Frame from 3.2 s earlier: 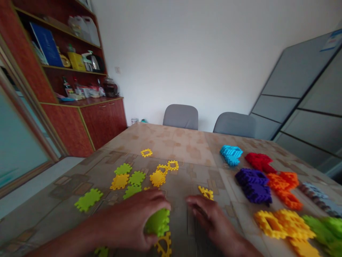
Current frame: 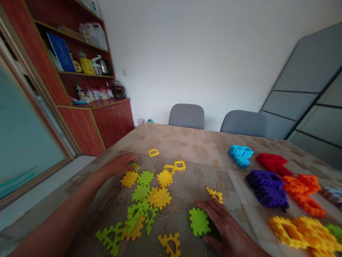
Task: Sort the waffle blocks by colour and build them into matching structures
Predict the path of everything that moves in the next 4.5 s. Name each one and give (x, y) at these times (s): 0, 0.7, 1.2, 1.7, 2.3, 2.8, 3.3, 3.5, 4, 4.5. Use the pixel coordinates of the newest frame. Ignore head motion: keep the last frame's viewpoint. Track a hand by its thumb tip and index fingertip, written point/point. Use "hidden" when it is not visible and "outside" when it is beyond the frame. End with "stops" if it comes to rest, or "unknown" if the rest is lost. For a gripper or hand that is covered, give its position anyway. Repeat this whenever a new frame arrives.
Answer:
green square waffle block: (134, 166) (133, 168) (163, 165) (201, 220) (202, 222) (202, 222) hidden hidden hidden hidden
green square waffle block: (146, 178) (146, 178) (146, 178) (146, 178) (149, 177) (149, 170) (204, 222) stops
left hand: (141, 163)/(138, 162) (129, 173)/(139, 164) (159, 174)/(162, 157) (193, 234)/(205, 208) (143, 181)/(150, 171) (145, 174)/(151, 164) (199, 240)/(209, 203) (194, 238)/(205, 199) (134, 192)/(149, 179) (135, 189)/(148, 173)
right hand: (209, 239)/(194, 205) (210, 245)/(197, 203) (214, 233)/(206, 191) (214, 230)/(208, 191) (208, 242)/(196, 201) (213, 252)/(202, 198) (221, 218)/(212, 189) (219, 221)/(210, 190) (207, 247)/(194, 200) outside/(201, 196)

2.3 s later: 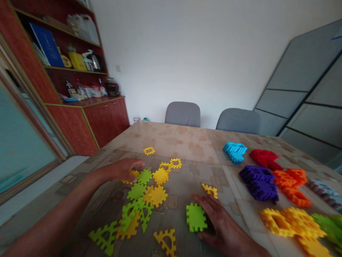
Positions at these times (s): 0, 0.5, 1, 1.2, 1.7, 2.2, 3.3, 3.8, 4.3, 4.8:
green square waffle block: (144, 176) (144, 168) (198, 218) (197, 217) (198, 217) (197, 219) hidden hidden hidden hidden
green square waffle block: (137, 191) (137, 191) (137, 191) (137, 191) (137, 191) (135, 187) (196, 218) (196, 217) (197, 218) (233, 200)
left hand: (138, 179)/(145, 169) (140, 172)/(146, 163) (193, 234)/(204, 199) (189, 233)/(200, 195) (129, 191)/(145, 178) (130, 188)/(143, 172) (181, 228)/(197, 197) (184, 225)/(198, 198) (183, 227)/(201, 199) (219, 209)/(234, 183)
right hand: (203, 236)/(191, 197) (207, 245)/(197, 194) (215, 212)/(207, 185) (213, 215)/(205, 186) (201, 241)/(189, 197) (209, 250)/(196, 192) (205, 246)/(197, 190) (202, 247)/(200, 187) (205, 242)/(200, 188) (245, 227)/(241, 172)

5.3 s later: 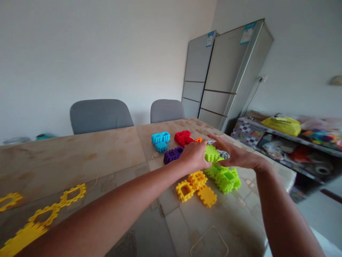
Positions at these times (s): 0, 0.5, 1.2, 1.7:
green square waffle block: (212, 153) (214, 163) (216, 165) (215, 166)
left hand: (211, 160)/(208, 146) (212, 167)/(209, 159) (214, 169)/(211, 161) (212, 168)/(209, 162)
right hand: (217, 163)/(208, 135) (227, 148)/(223, 139) (222, 153)/(219, 147) (228, 155)/(222, 152)

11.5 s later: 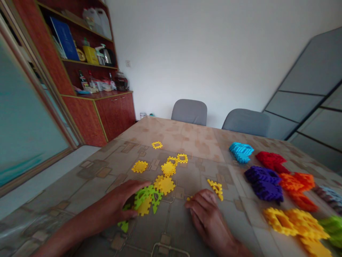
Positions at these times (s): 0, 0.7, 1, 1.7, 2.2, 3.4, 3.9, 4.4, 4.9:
green triangle waffle block: (124, 224) (124, 224) (124, 224) (124, 224) (124, 224) (121, 215) (120, 220) (183, 224) (182, 226)
green triangle waffle block: (141, 196) (143, 196) (143, 191) (181, 229) hidden hidden hidden hidden hidden
green triangle waffle block: (156, 198) (168, 209) (169, 210) (202, 207) (178, 227) (181, 227) (182, 227) hidden hidden
yellow triangle waffle block: (191, 199) (198, 198) stops
left hand: (135, 211)/(148, 184) (136, 212)/(149, 186) (135, 204)/(147, 179) (169, 254)/(190, 215) (145, 191)/(155, 176) (117, 216)/(130, 196) (113, 224)/(123, 213) (170, 234)/(180, 212) (175, 236)/(181, 216)
right hand: (192, 208)/(185, 209) (177, 226)/(169, 215) (173, 231)/(174, 210) (209, 215)/(211, 211) (185, 229)/(185, 225) (192, 232)/(185, 220) (196, 226)/(188, 218) (197, 232)/(192, 218) (191, 238)/(187, 221)

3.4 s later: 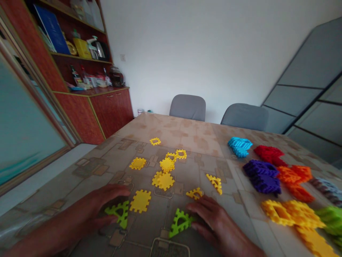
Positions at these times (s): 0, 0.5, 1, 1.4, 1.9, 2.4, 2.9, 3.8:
green triangle waffle block: (119, 212) (118, 217) (183, 219) (182, 221) (182, 222) (188, 224) (187, 222) (187, 225)
left hand: (116, 213)/(128, 193) (112, 221)/(121, 209) (169, 228)/(179, 207) (174, 230)/(180, 211) (166, 236)/(170, 204) (167, 235)/(175, 209) (168, 219)/(178, 205) (169, 234)/(181, 216)
right hand: (192, 226)/(184, 215) (195, 220)/(187, 213) (196, 226)/(191, 213) (191, 232)/(187, 216) (188, 226)/(189, 224) (201, 221)/(191, 197) outside/(191, 200) (192, 226)/(190, 221)

